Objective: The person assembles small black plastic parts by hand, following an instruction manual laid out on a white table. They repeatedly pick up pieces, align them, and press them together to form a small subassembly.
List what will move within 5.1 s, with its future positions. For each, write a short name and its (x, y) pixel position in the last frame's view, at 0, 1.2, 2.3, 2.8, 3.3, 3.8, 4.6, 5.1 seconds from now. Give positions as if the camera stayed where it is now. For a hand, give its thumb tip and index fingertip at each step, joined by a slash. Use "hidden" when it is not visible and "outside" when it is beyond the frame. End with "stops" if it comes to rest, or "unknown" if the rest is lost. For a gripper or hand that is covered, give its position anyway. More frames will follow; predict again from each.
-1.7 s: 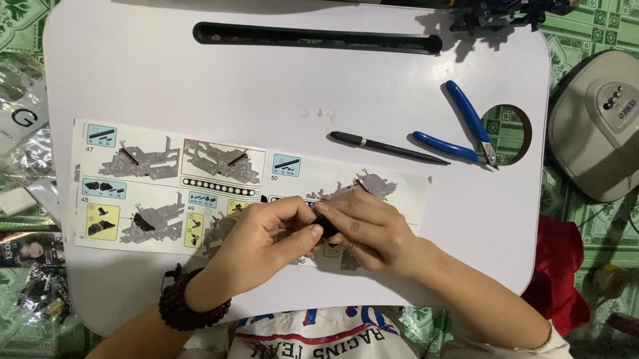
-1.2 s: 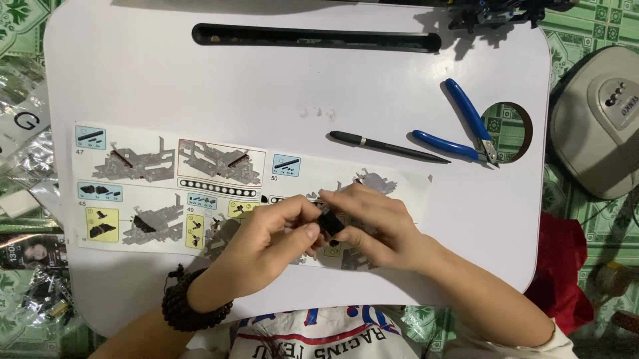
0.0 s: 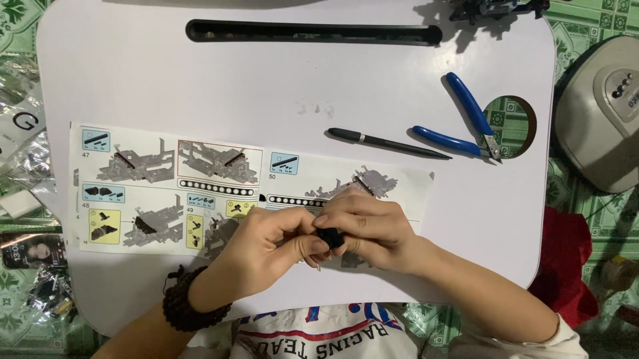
black plastic block subassembly: (330, 237) (332, 228) (333, 237) (335, 239) (339, 237) (334, 244) (333, 235) (346, 167)
left hand: (323, 243)/(322, 251) (321, 235)/(319, 217) (312, 241)/(319, 224) (308, 241)/(324, 229) (323, 247)/(327, 237) (317, 242)/(321, 239) (321, 241)/(323, 229) (258, 223)/(264, 212)
right hand: (343, 246)/(319, 224) (338, 243)/(326, 209) (337, 245)/(326, 219) (344, 245)/(330, 223) (344, 249)/(336, 217) (333, 262)/(330, 226) (337, 250)/(334, 218) (348, 185)/(346, 151)

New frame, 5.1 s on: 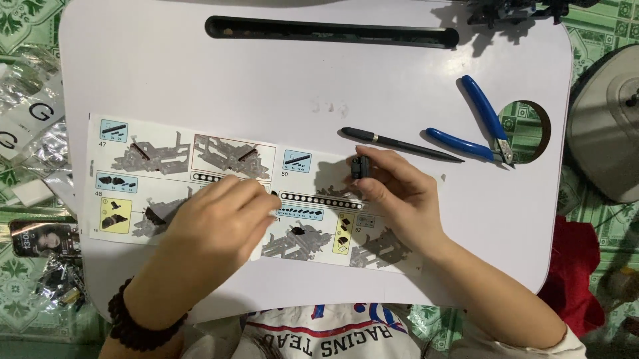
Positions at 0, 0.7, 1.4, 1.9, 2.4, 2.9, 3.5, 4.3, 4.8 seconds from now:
black plastic block subassembly: (360, 168) (353, 193) (337, 204) (358, 166) (348, 188) (345, 194) (343, 197) (333, 209) (333, 212)
tiny black plastic piece: hidden hidden (319, 207) (308, 198) (315, 200) (312, 197) (314, 197) hidden hidden
left hand: (271, 220)/(278, 209) (310, 232)/(312, 224) (313, 217)/(316, 211) (300, 202)/(307, 199) (309, 206)/(311, 202) (304, 201)/(323, 184) (305, 203)/(314, 194) (322, 219)/(319, 213) (323, 217)/(322, 224)
right hand: (361, 185)/(361, 152) (358, 209)/(348, 174) (350, 217)/(331, 187) (373, 176)/(345, 150) (358, 196)/(336, 172) (356, 204)/(334, 179) (353, 205)/(333, 180) (344, 218)/(325, 192) (336, 227)/(328, 195)

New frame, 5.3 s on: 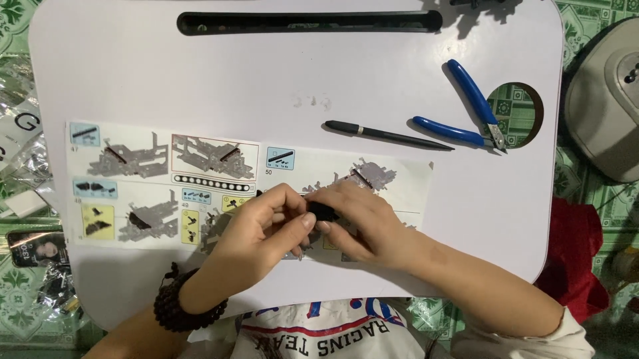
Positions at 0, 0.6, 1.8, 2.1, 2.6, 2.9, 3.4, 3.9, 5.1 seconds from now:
black plastic block subassembly: (321, 211) (329, 226) (345, 229) (366, 213) (346, 200) (339, 201) (333, 199) (328, 202) (331, 210)
tiny black plastic piece: hidden hidden hidden hidden (323, 203) (322, 204) (316, 193) hidden hidden
left hand: (311, 219)/(304, 228) (316, 231)/(313, 245) (327, 145)/(322, 145) (327, 162)/(334, 158) (322, 212)/(325, 198) (321, 208)/(324, 192) (315, 204)/(318, 183) (316, 206)/(323, 196) (317, 223)/(319, 229)
right hand: (322, 225)/(309, 199) (328, 240)/(320, 213) (341, 240)/(325, 216) (357, 225)/(345, 195) (340, 208)/(330, 183) (337, 210)/(325, 183) (334, 209)/(323, 185) (329, 207)/(315, 188) (334, 220)/(325, 197)

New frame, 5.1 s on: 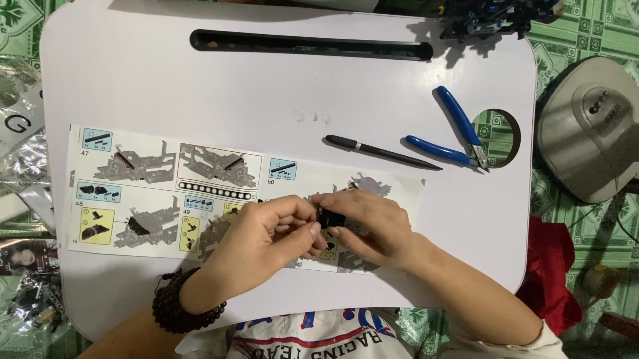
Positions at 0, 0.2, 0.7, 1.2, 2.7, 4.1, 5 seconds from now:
black plastic block subassembly: (332, 218) (330, 221) (330, 219) (341, 229) (342, 243) (330, 226) (326, 222)
left hand: (318, 230)/(318, 236) (318, 230)/(317, 237) (317, 227)/(316, 237) (328, 240)/(320, 232) (311, 254)/(327, 236) (317, 235)/(317, 224) (312, 224)/(310, 225)
right hand: (334, 228)/(326, 205) (333, 231)/(324, 209) (334, 231)/(326, 207) (335, 240)/(333, 216) (337, 262)/(326, 227) (330, 239)/(317, 212) (330, 233)/(324, 212)

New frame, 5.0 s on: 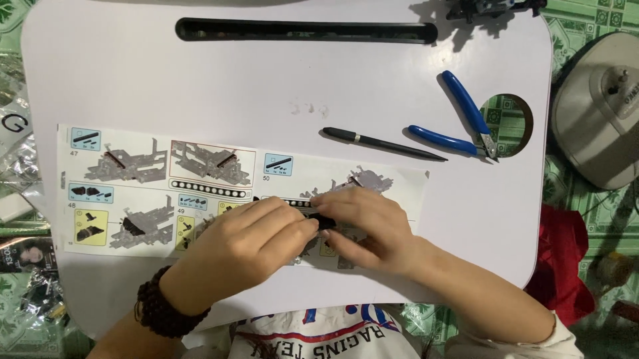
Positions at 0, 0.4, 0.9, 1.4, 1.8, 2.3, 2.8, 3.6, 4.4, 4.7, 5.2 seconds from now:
black plastic block subassembly: (323, 221) (323, 232) (324, 245) (321, 242) (326, 241) (324, 249) (332, 207) (325, 220) (336, 221) stops
left hand: (308, 225)/(306, 225) (311, 248)/(317, 239) (317, 265)/(313, 266) (308, 262)/(321, 247) (318, 247)/(317, 243) (307, 270)/(320, 258) (232, 199)/(241, 205) (284, 212)/(294, 208) (310, 224)/(318, 219) (306, 217)/(312, 206) (301, 218)/(322, 210)
right hand: (327, 232)/(321, 211) (332, 247)/(332, 232) (333, 261)/(334, 254) (333, 249)/(329, 241) (338, 254)/(337, 240) (333, 254)/(333, 250) (339, 213)/(333, 199) (333, 221)/(316, 209) (340, 216)/(334, 205) (343, 213)/(334, 208) (344, 234)/(327, 211)

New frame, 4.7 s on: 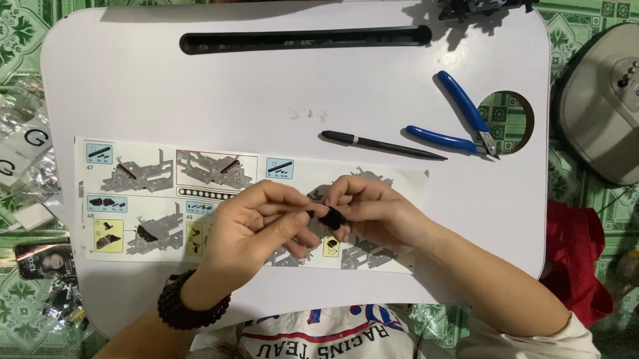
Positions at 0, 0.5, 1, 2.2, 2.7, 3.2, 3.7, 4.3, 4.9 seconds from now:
black plastic block subassembly: (332, 218) (331, 217) (324, 217) (331, 235) (334, 216) (328, 215) (330, 222) (324, 225) (324, 223)
left hand: (303, 218)/(309, 207) (298, 219)/(318, 210) (317, 230)/(316, 212) (307, 247)/(319, 224) (302, 221)/(307, 207) (306, 224)/(310, 219) (307, 231)/(308, 218) (303, 223)/(309, 222) (311, 225)/(312, 219)
right hand: (341, 214)/(332, 209) (341, 234)/(325, 212) (334, 227)/(318, 199) (354, 244)/(340, 234) (356, 220)/(342, 216) (340, 221)/(338, 209) (344, 226)/(333, 215) (335, 232)/(326, 219) (335, 232)/(325, 218)

